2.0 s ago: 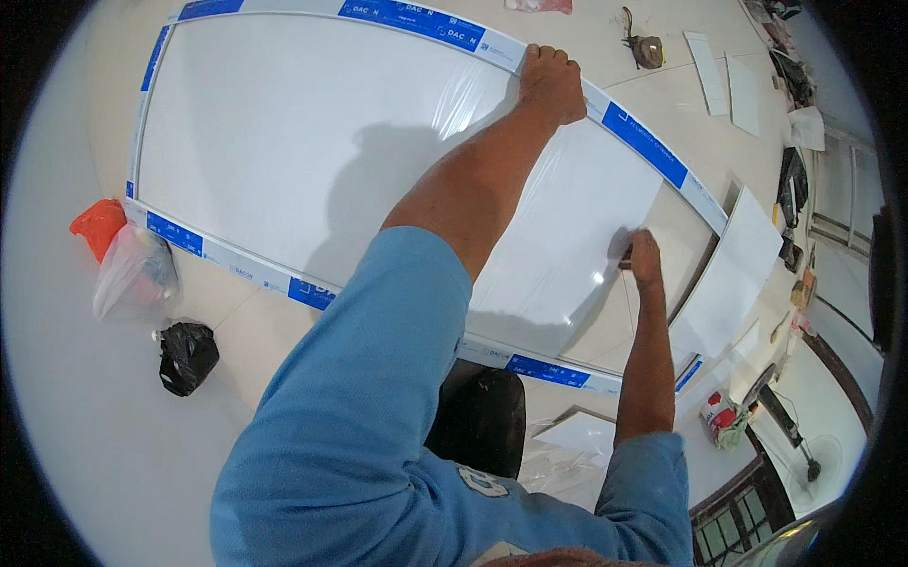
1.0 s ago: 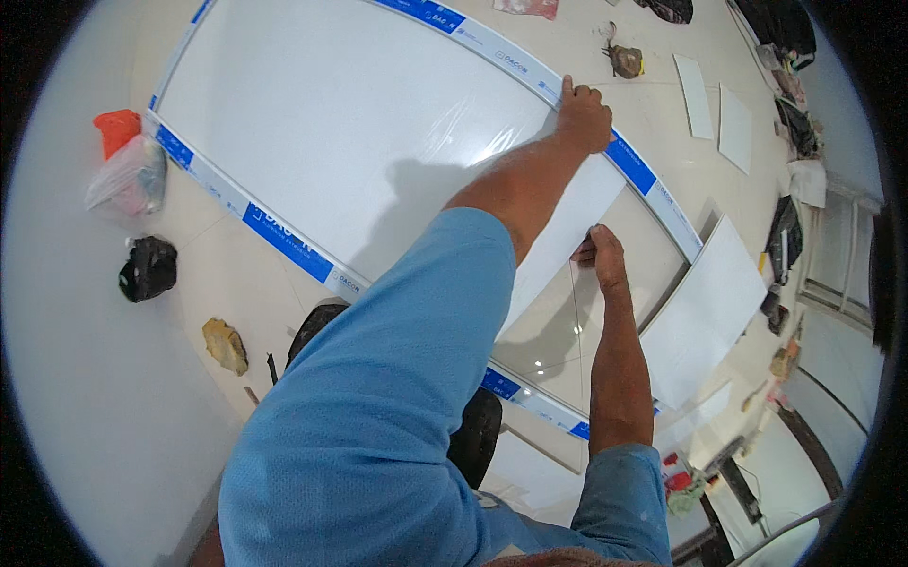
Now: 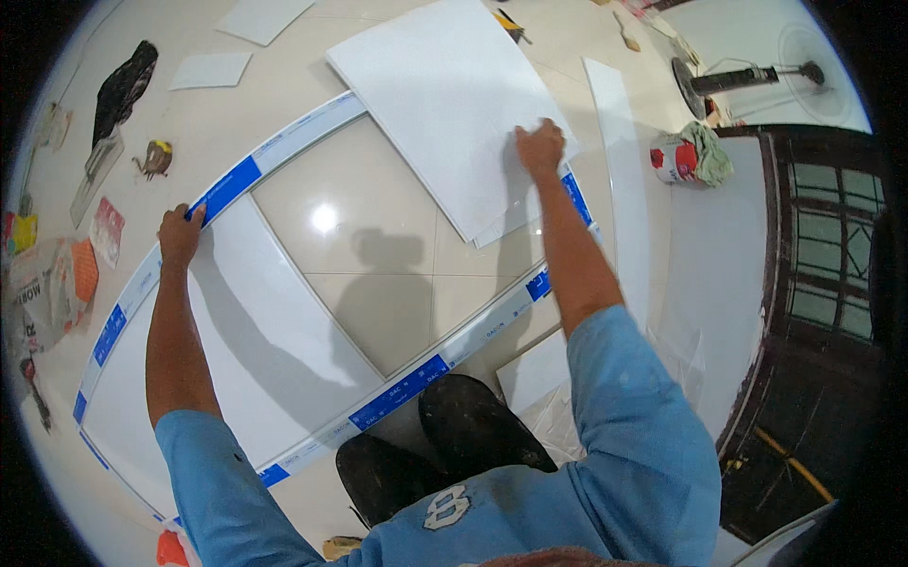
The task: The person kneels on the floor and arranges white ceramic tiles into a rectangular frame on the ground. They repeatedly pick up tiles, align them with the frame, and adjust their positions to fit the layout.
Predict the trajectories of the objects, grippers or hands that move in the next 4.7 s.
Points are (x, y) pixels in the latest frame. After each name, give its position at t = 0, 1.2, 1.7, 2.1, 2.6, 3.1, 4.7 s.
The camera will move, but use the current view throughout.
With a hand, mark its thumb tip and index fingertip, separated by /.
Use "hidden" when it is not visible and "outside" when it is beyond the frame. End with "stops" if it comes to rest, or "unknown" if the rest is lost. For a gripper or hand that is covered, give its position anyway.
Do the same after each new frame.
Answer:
white panel: (443, 120) (421, 187) (391, 271) (393, 267) (391, 261) (379, 256) (389, 296)
white panel: hidden (523, 139) (566, 152) (567, 157) stops
rectangular frame with blue and white tape: (153, 266) (159, 265) (159, 265) (159, 265) (159, 265) (160, 264) (139, 313)
left hand: (202, 208)/(186, 210) (372, 236)/(371, 236) (374, 342)/(372, 335) (388, 325)/(387, 323) (392, 317)/(393, 316) (244, 199)/(217, 187) (250, 188)/(206, 179)
right hand: (514, 129)/(542, 119) (589, 155)/(595, 176) (607, 190)/(599, 208) (605, 200)/(603, 215) (460, 236)/(461, 246) (431, 243)/(450, 250) (420, 248)/(440, 247)

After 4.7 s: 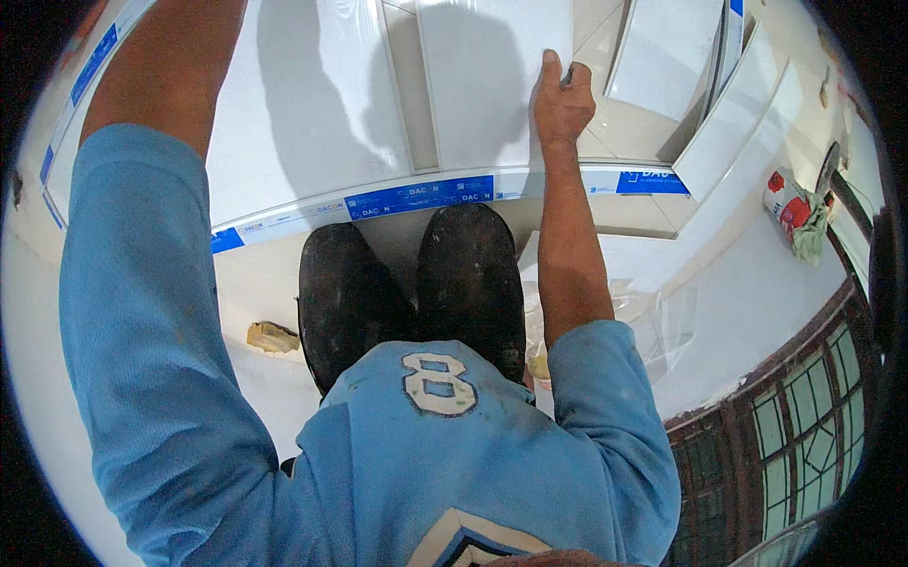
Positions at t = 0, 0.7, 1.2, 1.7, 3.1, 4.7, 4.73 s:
white panel: (494, 78) (450, 39) outside (538, 17) stops
white panel: (731, 120) (731, 120) (731, 120) (731, 120) (637, 184) (574, 37) (572, 34)
rectangular frame with blue and white tape: (128, 21) (139, 1) outside outside outside outside outside
left hand: outside outside outside outside (636, 15)/(628, 15) outside outside
right hand: (545, 56)/(563, 70) (516, 48)/(545, 39) (516, 30)/(539, 26) (541, 52)/(552, 44) (643, 268)/(642, 287) (637, 91)/(647, 99) (636, 89)/(649, 94)

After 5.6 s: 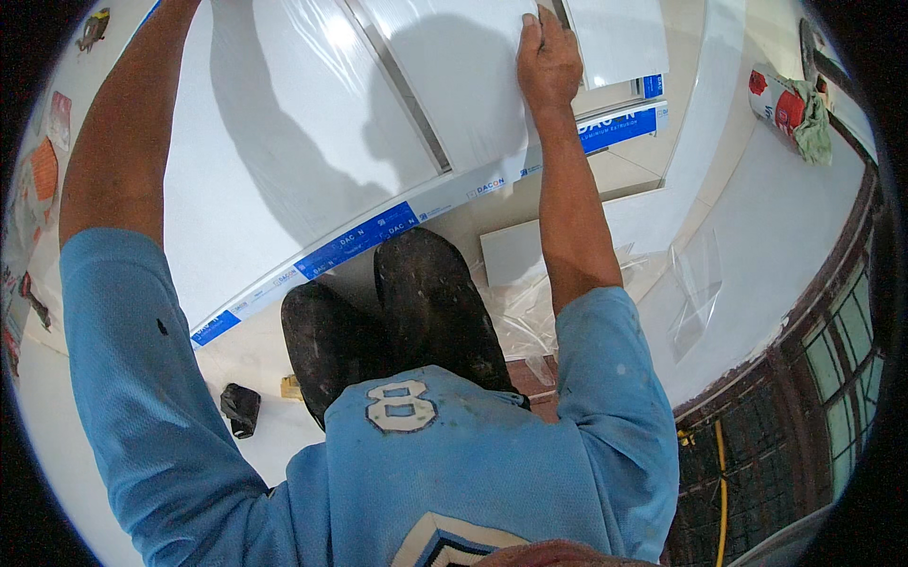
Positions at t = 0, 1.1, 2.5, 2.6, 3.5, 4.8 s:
white panel: (461, 71) (429, 62) (423, 11) stops
white panel: (619, 35) (619, 35) outside outside outside (491, 26)
rectangular frame with blue and white tape: (135, 31) (96, 124) (74, 156) (75, 154) (93, 130) (94, 128)
right hand: (530, 21)/(545, 13) (504, 48)/(529, 33) (655, 0)/(657, 20) (660, 14)/(647, 29) (667, 90)/(669, 79) (552, 169)/(553, 149)

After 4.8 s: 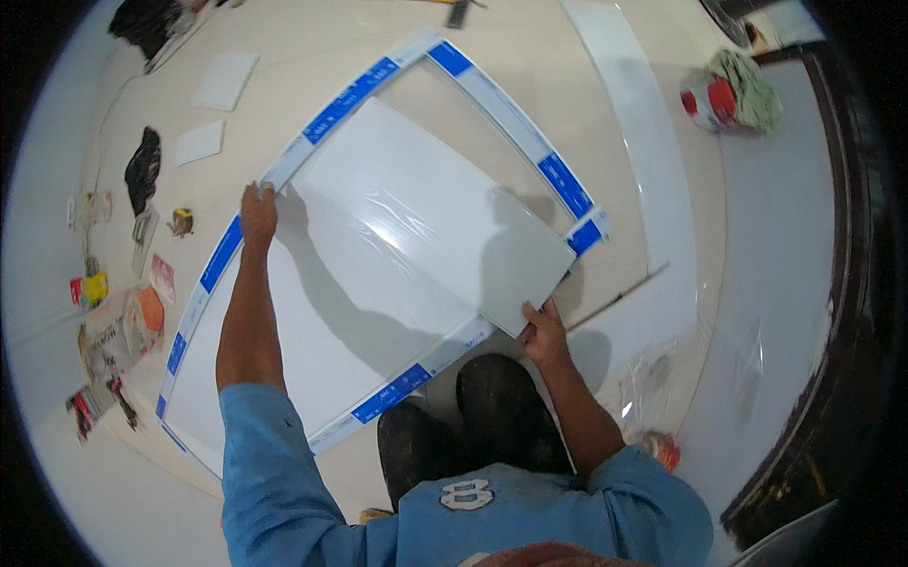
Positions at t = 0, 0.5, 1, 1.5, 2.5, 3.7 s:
white panel: (443, 213) (490, 229) (482, 228) (443, 286) (474, 210) (478, 192)
left hand: (272, 184)/(257, 183) (435, 240)/(429, 251) (419, 231)/(413, 243) (379, 283)/(373, 298) (424, 207)/(420, 219) (415, 183)/(419, 185)
right hand: (526, 304)/(528, 287) (531, 318)/(532, 304) (561, 302)/(567, 291) (582, 344)/(587, 338) (622, 215)/(641, 209) (616, 216)/(649, 206)

